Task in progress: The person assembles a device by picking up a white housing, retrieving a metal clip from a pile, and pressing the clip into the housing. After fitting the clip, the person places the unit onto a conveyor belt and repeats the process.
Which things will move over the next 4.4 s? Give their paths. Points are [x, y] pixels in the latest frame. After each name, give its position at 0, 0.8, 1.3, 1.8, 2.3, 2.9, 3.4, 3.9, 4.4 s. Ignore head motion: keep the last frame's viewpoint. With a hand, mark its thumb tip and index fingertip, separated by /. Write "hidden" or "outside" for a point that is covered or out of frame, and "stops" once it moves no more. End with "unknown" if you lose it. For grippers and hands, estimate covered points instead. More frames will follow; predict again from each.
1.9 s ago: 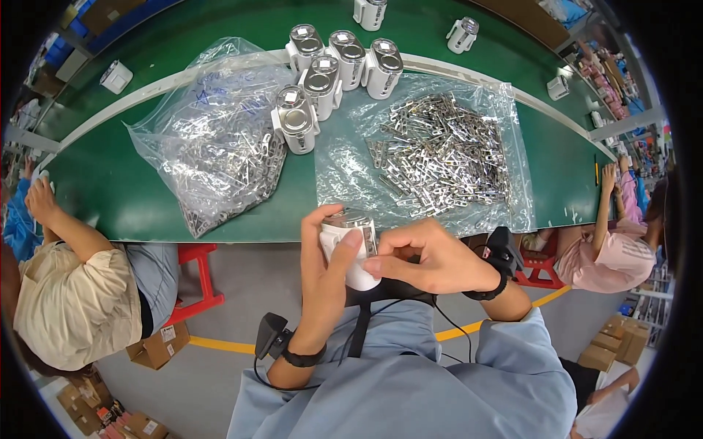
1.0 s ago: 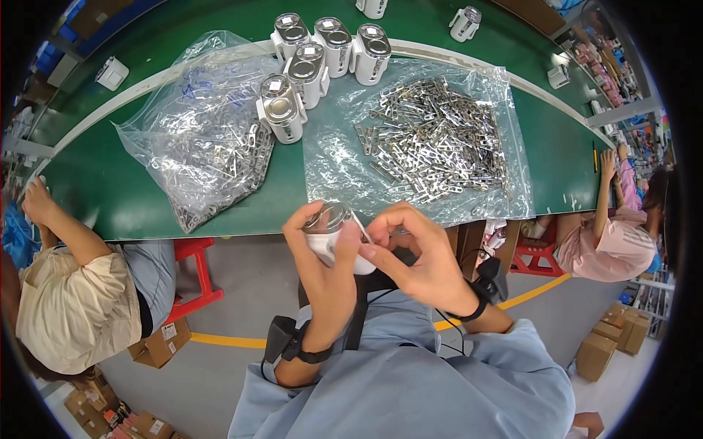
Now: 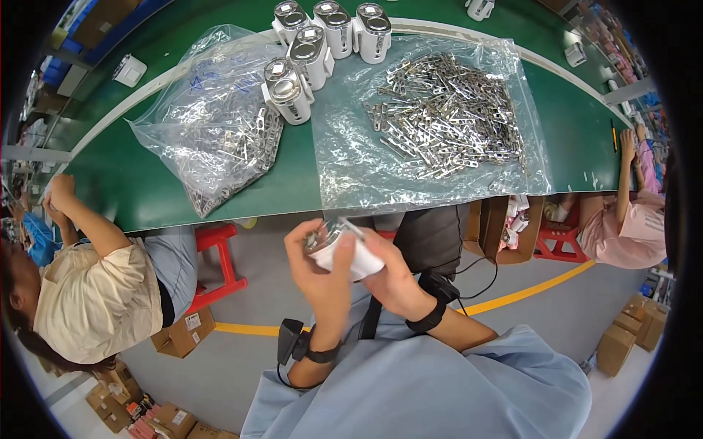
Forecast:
white housing with chrome top: [345, 248] [348, 238] [502, 161] outside stops
white housing with chrome top: outside outside outside outside [419, 66] [324, 253] [337, 299] [384, 306] [333, 222]
small metal clip: hidden hidden hidden hidden hidden hidden hidden [424, 237] [345, 210]
left hand: [350, 240]/[313, 219] [329, 222]/[321, 202] [334, 212]/[322, 190] [317, 244]/[319, 221] [410, 206]/[372, 135] [323, 242]/[324, 206] [302, 317]/[393, 258] [389, 347]/[429, 278] [314, 198]/[313, 168]
right hand: [369, 236]/[343, 230] [349, 207]/[324, 222] [513, 160]/[461, 96] outside [429, 88]/[435, 39] [407, 89]/[419, 85] [418, 214]/[413, 208] [417, 248]/[411, 239] [354, 218]/[362, 218]

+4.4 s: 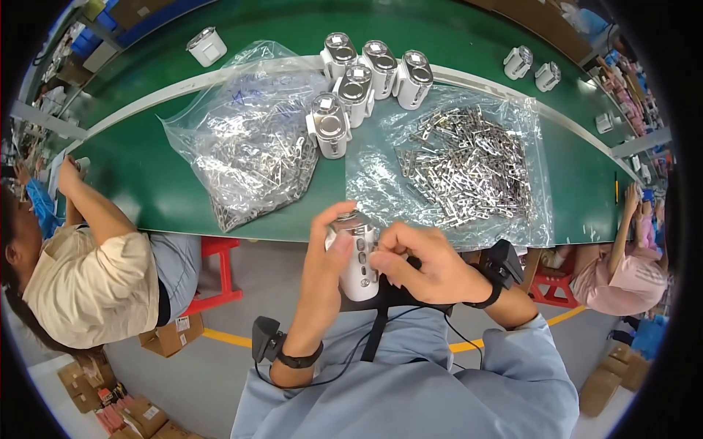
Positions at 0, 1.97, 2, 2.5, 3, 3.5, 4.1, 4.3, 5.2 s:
white housing with chrome top: [355, 257] [364, 275] [366, 274] [362, 268] [356, 278] [350, 280] [476, 34] [458, 46] [488, 50]
white housing with chrome top: [413, 79] [413, 79] [413, 79] [413, 79] [413, 79] [413, 79] [413, 79] [413, 79] [356, 268]
left hand: [348, 237]/[345, 207] [356, 259]/[343, 234] [356, 259]/[346, 235] [340, 252]/[343, 235] [341, 256]/[344, 243] [334, 259]/[337, 248] [341, 261]/[327, 229] [318, 267]/[309, 238] [363, 273]/[356, 223]
right hand: [381, 258]/[387, 259] [370, 245]/[346, 263] [366, 245]/[345, 265] [362, 249]/[342, 265] [358, 250]/[339, 272] [355, 259]/[340, 279] [475, 48]/[487, 12] [461, 54]/[469, 19] [427, 148]/[434, 144]

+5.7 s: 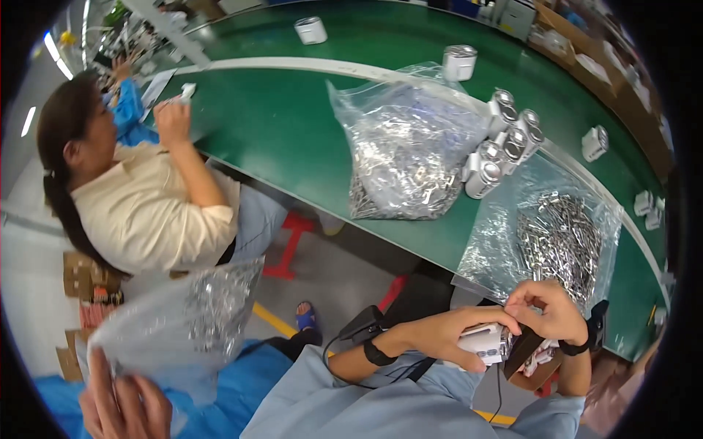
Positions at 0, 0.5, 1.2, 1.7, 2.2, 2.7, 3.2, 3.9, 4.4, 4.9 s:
white housing with chrome top: [485, 344] [480, 329] [520, 333] [531, 336] [555, 334] [512, 342] [476, 305] [552, 352] [590, 138] [613, 159]
white housing with chrome top: [459, 63] [459, 63] [459, 63] [459, 63] [459, 63] [459, 63] [459, 63] [459, 63] [459, 63] [575, 103]
small metal clip: [531, 246] [525, 289] [515, 302] hidden hidden hidden hidden hidden hidden hidden
left hand: [479, 367]/[514, 324] [488, 326]/[503, 295] [501, 317]/[503, 279] [520, 311]/[523, 281] [528, 307]/[523, 273] [499, 317]/[492, 294] [460, 288]/[455, 259] [458, 400]/[469, 374] unknown
right hand: [516, 304]/[513, 301] [537, 273]/[528, 284] [516, 306]/[516, 308] [515, 322]/[529, 321] [519, 324]/[521, 290] [507, 323]/[494, 296] [466, 282]/[444, 288] [582, 349]/[548, 287] [574, 135]/[580, 110] [539, 101]/[547, 75]

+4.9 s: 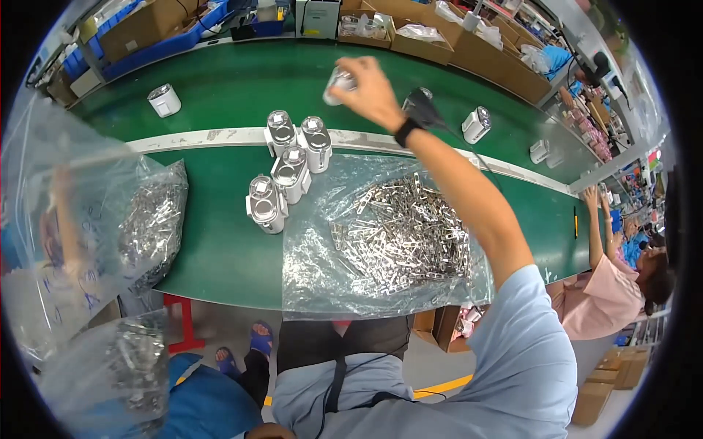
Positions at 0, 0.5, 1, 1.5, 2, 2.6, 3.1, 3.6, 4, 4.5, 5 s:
white housing with chrome top: [341, 85] [318, 337] [303, 355] [329, 388] [326, 365] [323, 338] [332, 340] [338, 341] [327, 341] stops
small metal clip: hidden hidden hidden hidden [362, 303] [358, 307] [345, 320] hidden hidden hidden hidden
right hand: [332, 96]/[339, 64] [367, 258]/[376, 233] [372, 217]/[373, 214] [393, 322]/[386, 331] [366, 314]/[366, 303] [361, 323]/[365, 323] [352, 337]/[357, 338] [351, 332]/[359, 325] [335, 348]/[332, 317] [336, 333]/[321, 318] [336, 341]/[322, 325]

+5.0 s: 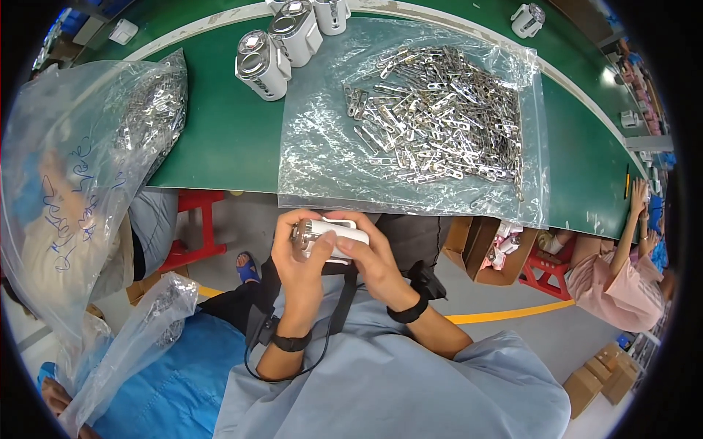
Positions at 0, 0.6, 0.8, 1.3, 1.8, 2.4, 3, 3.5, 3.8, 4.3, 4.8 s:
white housing with chrome top: [330, 239] [350, 257] [354, 260] [310, 323] [348, 228] [364, 214] outside outside stops
white housing with chrome top: [263, 66] [263, 66] [263, 66] [263, 66] [263, 66] [263, 66] [234, 133] [326, 202] [350, 211] [368, 265] [354, 218]
small metal clip: hidden hidden hidden hidden hidden hidden hidden hidden hidden [404, 192] [411, 224]
left hand: [333, 236]/[314, 219] [340, 251]/[326, 231] [337, 255]/[326, 228] [394, 281]/[367, 238] [358, 230]/[330, 188] [349, 216]/[326, 168] [249, 135]/[225, 120] [335, 204]/[330, 163] [328, 179]/[347, 156] [369, 254]/[408, 203] [354, 182]/[363, 171]
right hand: [346, 240]/[332, 219] [358, 260]/[343, 230] [361, 273]/[351, 230] [394, 271]/[377, 227] [360, 206]/[333, 219] [371, 215]/[333, 226] outside [418, 96]/[432, 86] [432, 91]/[439, 89] [411, 204]/[399, 199] [419, 218]/[417, 217]

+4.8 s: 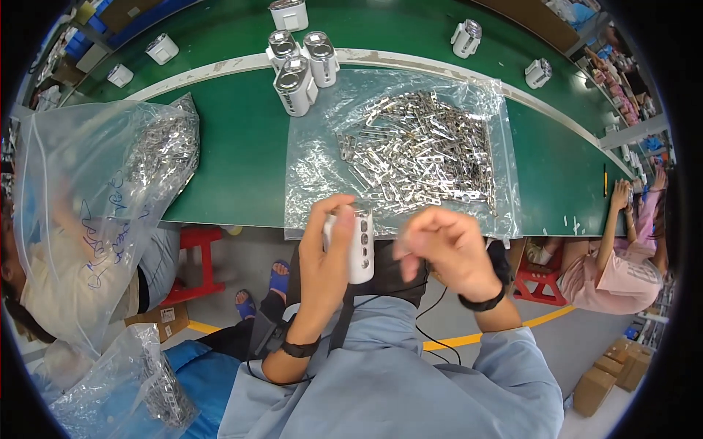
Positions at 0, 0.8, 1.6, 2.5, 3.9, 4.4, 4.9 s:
white housing with chrome top: [351, 244] [348, 250] [340, 272] [357, 271] [340, 259] [455, 34] [460, 35]
white housing with chrome top: [289, 14] [289, 14] [289, 14] [289, 14] [289, 14] [289, 14] outside
small metal clip: [398, 244] [356, 251] hidden hidden hidden hidden hidden
left hand: [349, 214]/[356, 205] [355, 233]/[341, 213] [345, 264]/[319, 242] [356, 273]/[340, 242] [352, 240]/[321, 212] [301, 151]/[274, 127] [321, 195]/[314, 183]
right hand: [404, 239]/[402, 238] [368, 255]/[374, 242] [354, 276]/[341, 247] [360, 289]/[354, 249] [355, 239]/[328, 260] [451, 45]/[451, 12] [359, 21]/outside

